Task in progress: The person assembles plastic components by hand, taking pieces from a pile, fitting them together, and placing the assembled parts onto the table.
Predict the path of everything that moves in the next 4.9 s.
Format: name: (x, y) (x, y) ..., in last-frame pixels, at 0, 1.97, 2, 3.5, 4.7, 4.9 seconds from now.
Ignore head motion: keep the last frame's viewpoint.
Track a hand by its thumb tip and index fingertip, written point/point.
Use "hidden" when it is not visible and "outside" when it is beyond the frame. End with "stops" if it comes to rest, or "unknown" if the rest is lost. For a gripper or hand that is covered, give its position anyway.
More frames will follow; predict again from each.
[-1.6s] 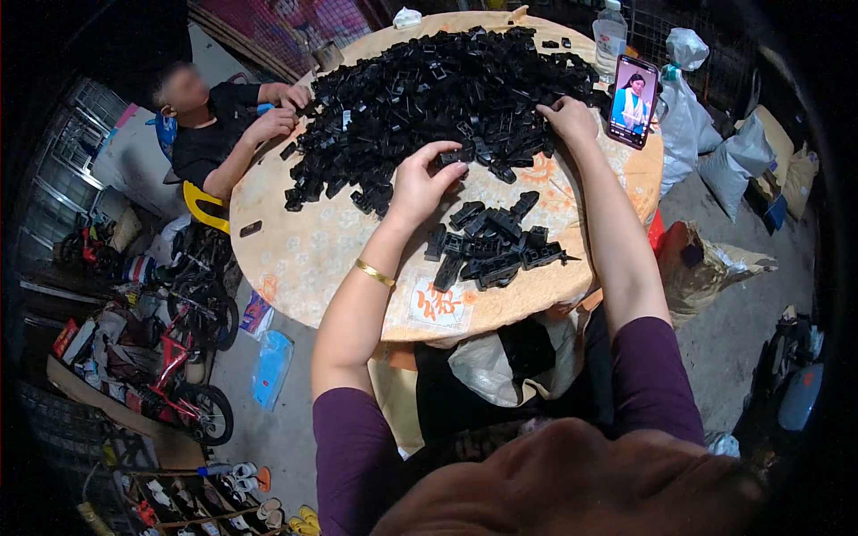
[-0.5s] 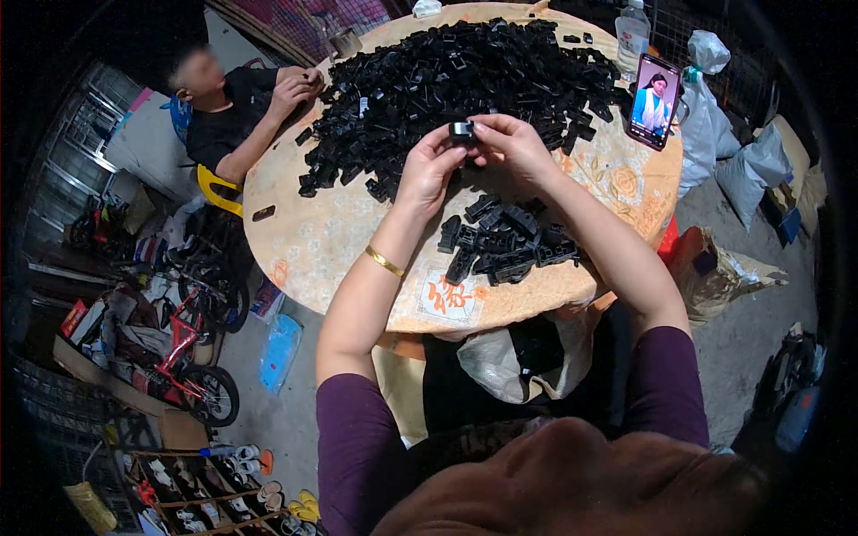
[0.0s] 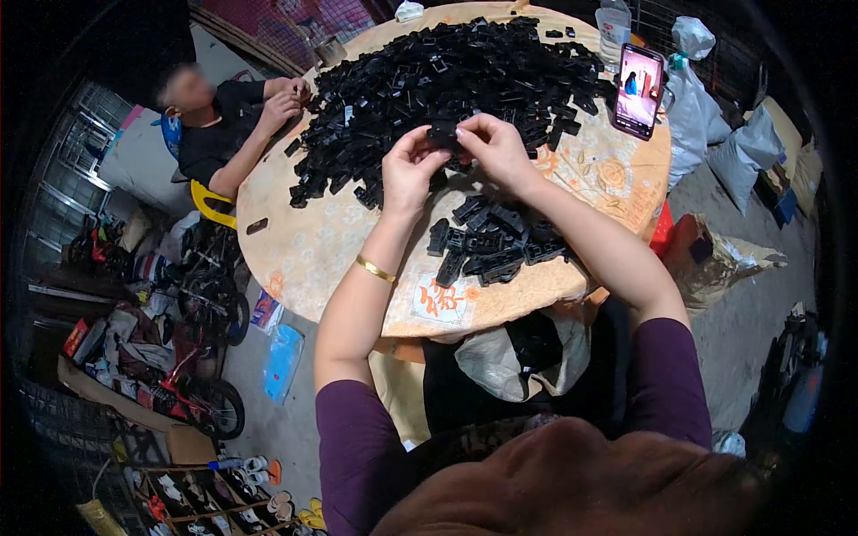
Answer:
black plastic housing: hidden hidden hidden (462, 161) (462, 140) (489, 189)
left hand: (447, 152)/(436, 127) (450, 152)/(446, 129) (449, 151)/(445, 129) (459, 173)/(463, 153) (469, 160)/(465, 143) (490, 207)/(494, 181)
right hand: (455, 133)/(454, 134) (457, 157)/(453, 127) (456, 157)/(453, 127) (479, 115)/(475, 99) (464, 140)/(461, 128) (499, 88)/(491, 96)

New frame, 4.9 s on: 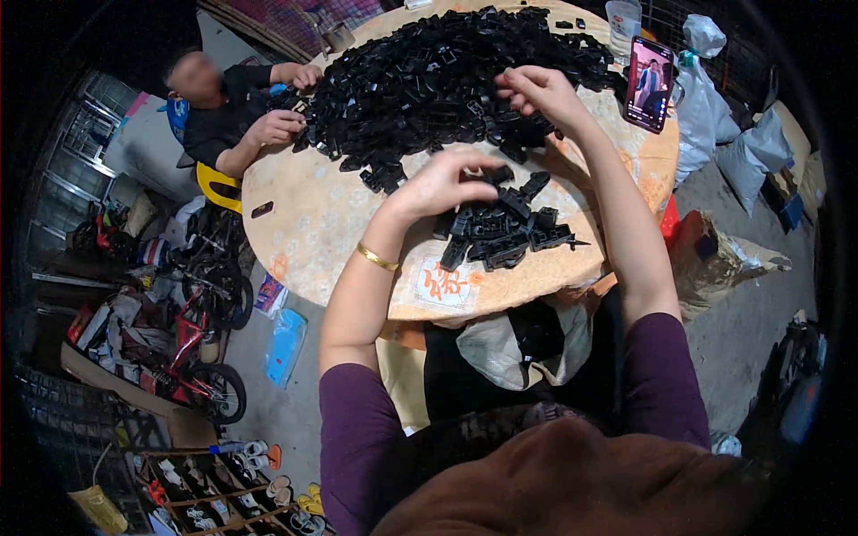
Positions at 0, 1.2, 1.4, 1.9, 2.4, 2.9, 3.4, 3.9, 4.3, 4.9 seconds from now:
black plastic housing: hidden (437, 127) (447, 135) (454, 120) (447, 120) (439, 120) (445, 125) hidden hidden hidden
left hand: (494, 193)/(499, 167) (420, 118)/(431, 109) (432, 126)/(444, 123) (442, 122)/(457, 114) (446, 126)/(443, 105) (446, 123)/(439, 101) (457, 132)/(449, 103) (501, 177)/(510, 153) (428, 151)/(434, 137) (439, 175)/(446, 152)
right hand: (506, 75)/(497, 83) (471, 128)/(457, 104) (469, 134)/(453, 116) (472, 123)/(464, 101) (463, 131)/(458, 108) (457, 133)/(450, 107) (464, 138)/(448, 107) (498, 31)/(517, 8) (475, 69)/(478, 51) (469, 120)/(458, 90)

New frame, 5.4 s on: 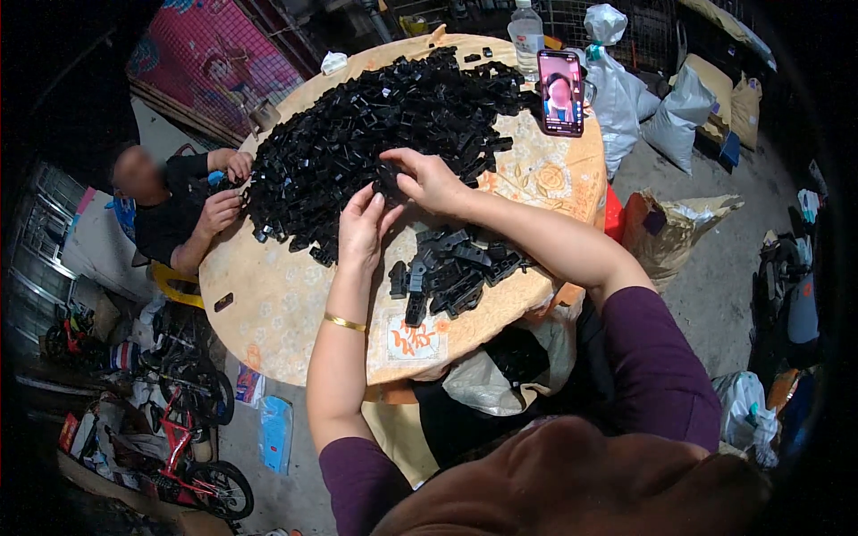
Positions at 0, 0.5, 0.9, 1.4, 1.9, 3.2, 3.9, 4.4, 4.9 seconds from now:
black plastic housing: (379, 192) (383, 192) (384, 187) (380, 190) (367, 188) (403, 243) stops
black plastic insert: (389, 174) (387, 185) (389, 183) (384, 187) (371, 184) hidden hidden hidden hidden
black plastic insert: hidden hidden hidden hidden hidden (394, 179) (389, 186) (381, 191) (385, 196)
left hand: (379, 194)/(379, 181) (381, 192)/(374, 183) (388, 191)/(389, 183) (387, 202)/(383, 188) (374, 185)/(376, 172) (368, 189)/(371, 184) (382, 199)/(380, 183) (385, 191)/(375, 177) (401, 202)/(380, 175)
right hand: (399, 177)/(384, 155) (396, 181)/(382, 173) (401, 179)/(385, 170) (395, 186)/(385, 177) (389, 184)/(365, 163) (404, 187)/(385, 161) (400, 185)/(390, 178) (398, 193)/(384, 179) (413, 134)/(411, 135)

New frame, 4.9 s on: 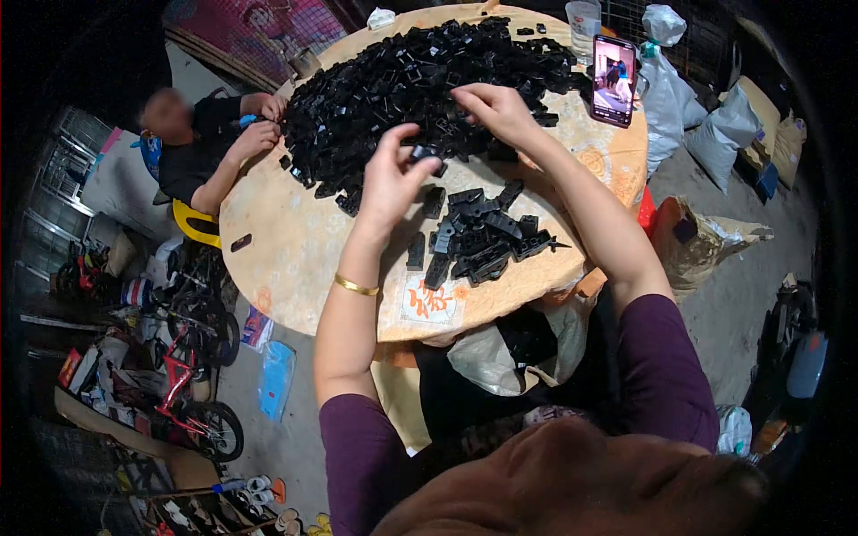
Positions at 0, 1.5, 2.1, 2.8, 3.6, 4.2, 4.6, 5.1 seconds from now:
black plastic housing: hidden hidden hidden hidden hidden (387, 196) (417, 163) (417, 143)
black plastic insert: hidden hidden hidden hidden hidden (464, 116) (429, 147) (429, 141)
left hand: (436, 161)/(418, 131) (397, 140)/(404, 130) (413, 145)/(422, 136) (431, 156)/(427, 143) (444, 157)/(444, 149) (395, 218)/(382, 185) (433, 183)/(417, 149) (420, 156)/(406, 128)
right hand: (457, 95)/(454, 97) (435, 149)/(418, 126) (437, 153)/(417, 139) (436, 153)/(417, 139) (501, 163)/(493, 154) (464, 112)/(456, 106) (435, 150)/(422, 138) (431, 153)/(421, 132)

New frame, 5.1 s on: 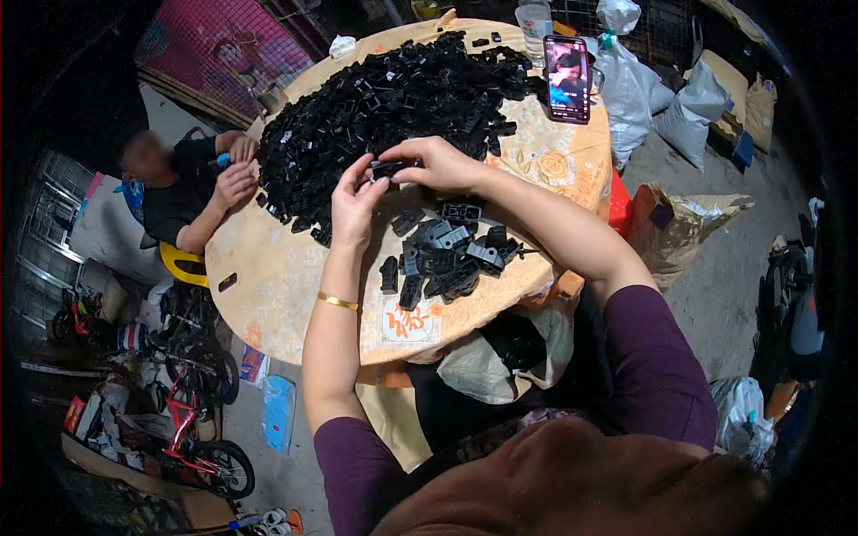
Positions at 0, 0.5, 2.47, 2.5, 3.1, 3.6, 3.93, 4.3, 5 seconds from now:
black plastic housing: (382, 169) (372, 166) (400, 193) (411, 200) hidden hidden hidden hidden hidden
black plastic housing: hidden hidden hidden hidden (408, 184) (391, 184) (383, 186) (379, 189) (435, 218)
left hand: (386, 181)/(370, 155) (367, 179)/(354, 151) (403, 198)/(402, 175) (416, 212)/(419, 188) (415, 199)/(403, 178) (372, 171)/(386, 169) (367, 175)/(383, 173) (363, 178)/(379, 177) (440, 225)/(449, 212)
right hand: (396, 178)/(384, 158) (397, 160)/(386, 139) (427, 146)/(413, 137) (434, 154)/(415, 148) (418, 173)/(407, 153) (412, 182)/(386, 170) (402, 184)/(383, 173) (400, 186)/(380, 172) (463, 114)/(478, 96)

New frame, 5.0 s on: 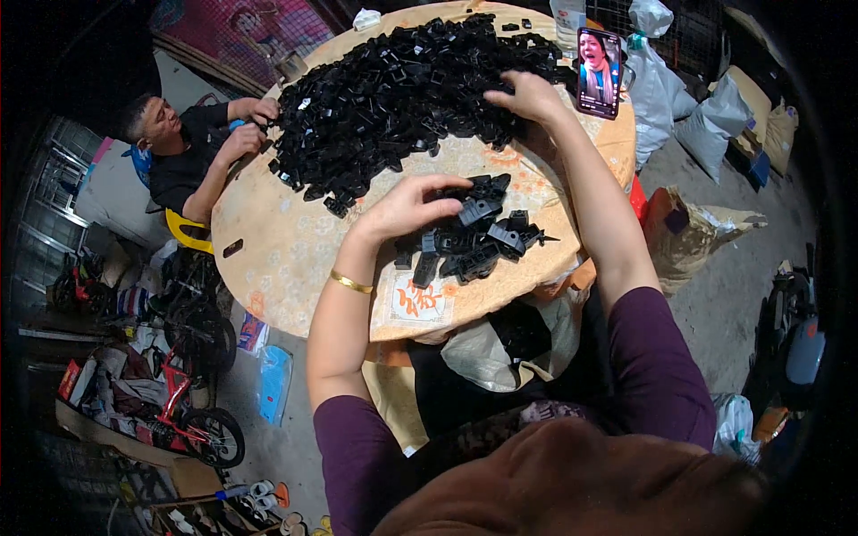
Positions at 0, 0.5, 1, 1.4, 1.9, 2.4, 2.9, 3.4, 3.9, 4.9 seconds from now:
black plastic housing: hidden (434, 141) (416, 159) (403, 147) (404, 140) (405, 137) (412, 145) hidden hidden hidden
black plastic insert: hidden (468, 101) (433, 137) (413, 143) (413, 138) (412, 136) (419, 147) hidden hidden hidden
black plastic housing: hidden hidden hidden hidden hidden hidden hidden hidden (433, 169) (403, 130)
left hand: (458, 204)/(467, 191) (442, 150)/(429, 132) (424, 169)/(416, 155) (410, 151)/(399, 139) (408, 148)/(401, 131) (396, 135)/(400, 121) (401, 141)/(399, 118) (445, 147)/(439, 139) (438, 183)/(436, 160) (408, 142)/(397, 129)
right hand: (487, 94)/(503, 78) (466, 107)/(462, 92) (435, 151)/(427, 128) (421, 153)/(414, 136) (417, 147)/(408, 127) (410, 152)/(397, 122) (426, 110)/(410, 111) (463, 143)/(457, 130) (454, 155)/(438, 138) (416, 140)/(404, 116)

